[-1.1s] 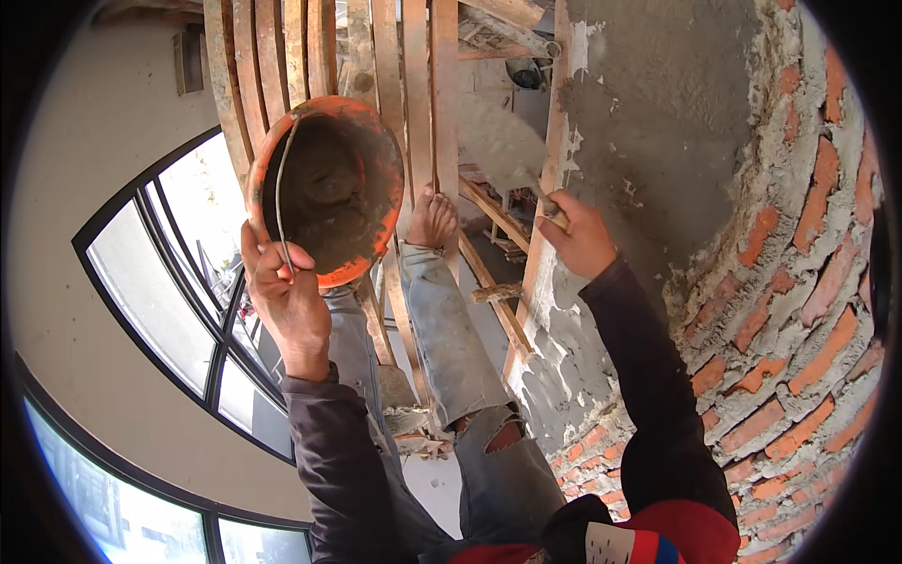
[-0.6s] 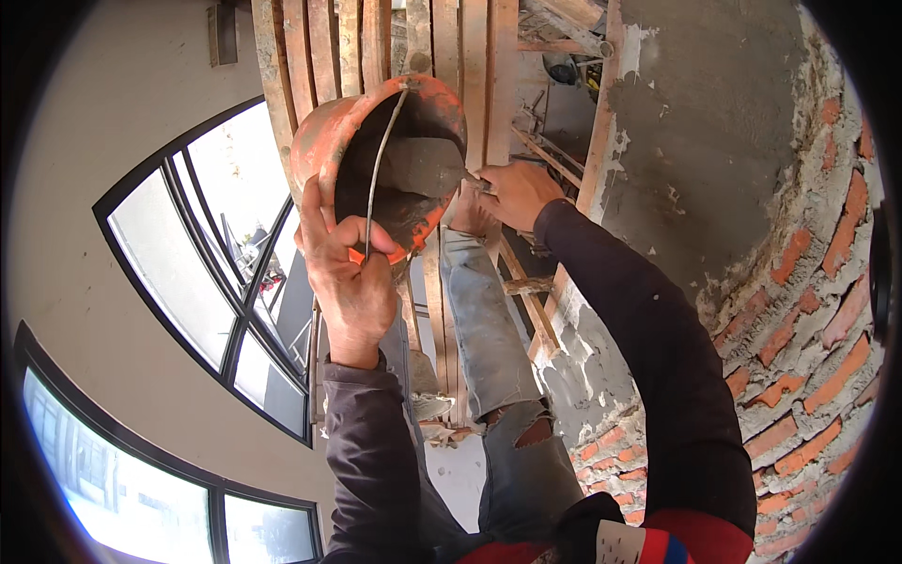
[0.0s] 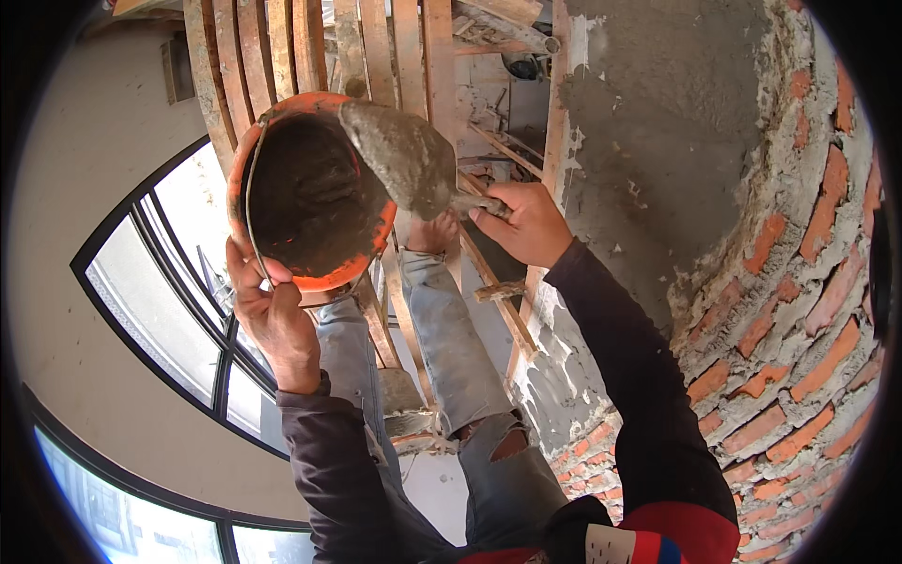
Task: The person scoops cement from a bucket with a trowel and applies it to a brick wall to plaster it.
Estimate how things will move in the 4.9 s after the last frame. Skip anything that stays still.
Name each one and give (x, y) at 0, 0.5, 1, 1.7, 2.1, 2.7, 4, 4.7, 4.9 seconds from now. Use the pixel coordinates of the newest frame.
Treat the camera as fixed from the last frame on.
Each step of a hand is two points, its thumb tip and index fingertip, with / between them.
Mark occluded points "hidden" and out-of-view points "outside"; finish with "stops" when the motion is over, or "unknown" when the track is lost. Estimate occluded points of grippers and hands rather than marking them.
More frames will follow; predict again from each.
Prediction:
orange cement bucket: (313, 190) (316, 186) (321, 190) (319, 188) (318, 182) (327, 180) (311, 215) (355, 230) (347, 250)
pointed trowel with wooden handle: (414, 169) (642, 149) (372, 166) (373, 173) (543, 76) (454, 153) (556, 195) (413, 207) (386, 236)
left hand: (282, 282)/(287, 250) (291, 280)/(296, 244) (318, 271)/(326, 267) (290, 273)/(294, 254) (277, 271)/(282, 246) (309, 274)/(314, 266) (280, 308)/(290, 279) (357, 321)/(371, 313) (341, 336)/(360, 330)
right hand: (479, 210)/(483, 205) (635, 175)/(638, 177) (401, 190)/(405, 185) (440, 202)/(447, 194) (566, 121)/(570, 135) (520, 203)/(519, 180) (563, 208)/(562, 216) (455, 227)/(457, 218) (431, 250)/(427, 235)

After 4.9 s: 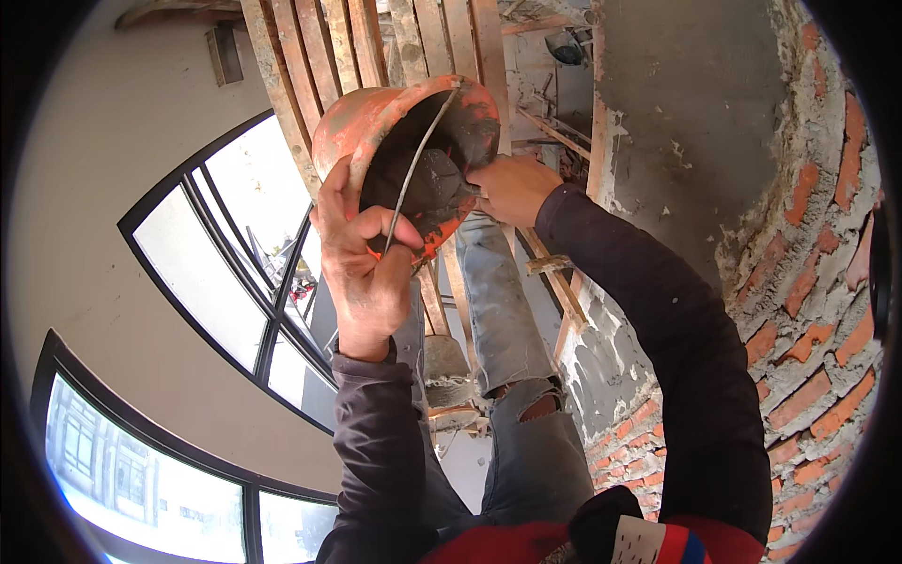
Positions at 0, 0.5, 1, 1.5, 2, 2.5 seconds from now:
orange cement bucket: (407, 166) (391, 158) (377, 156) (416, 175) (470, 316) (442, 378)
pointed trowel with wooden handle: (440, 183) (423, 152) (544, 188) (574, 199) (461, 279) (468, 284)
left hand: (396, 252)/(416, 243) (353, 252)/(368, 239) (334, 239)/(341, 220) (381, 274)/(394, 262) (443, 460)/(473, 452) (350, 510)/(364, 533)
right hand: (483, 196)/(480, 184) (482, 187)/(492, 178) (575, 228)/(580, 243) (603, 280)/(610, 261) (531, 315)/(521, 289) (549, 358)/(565, 341)

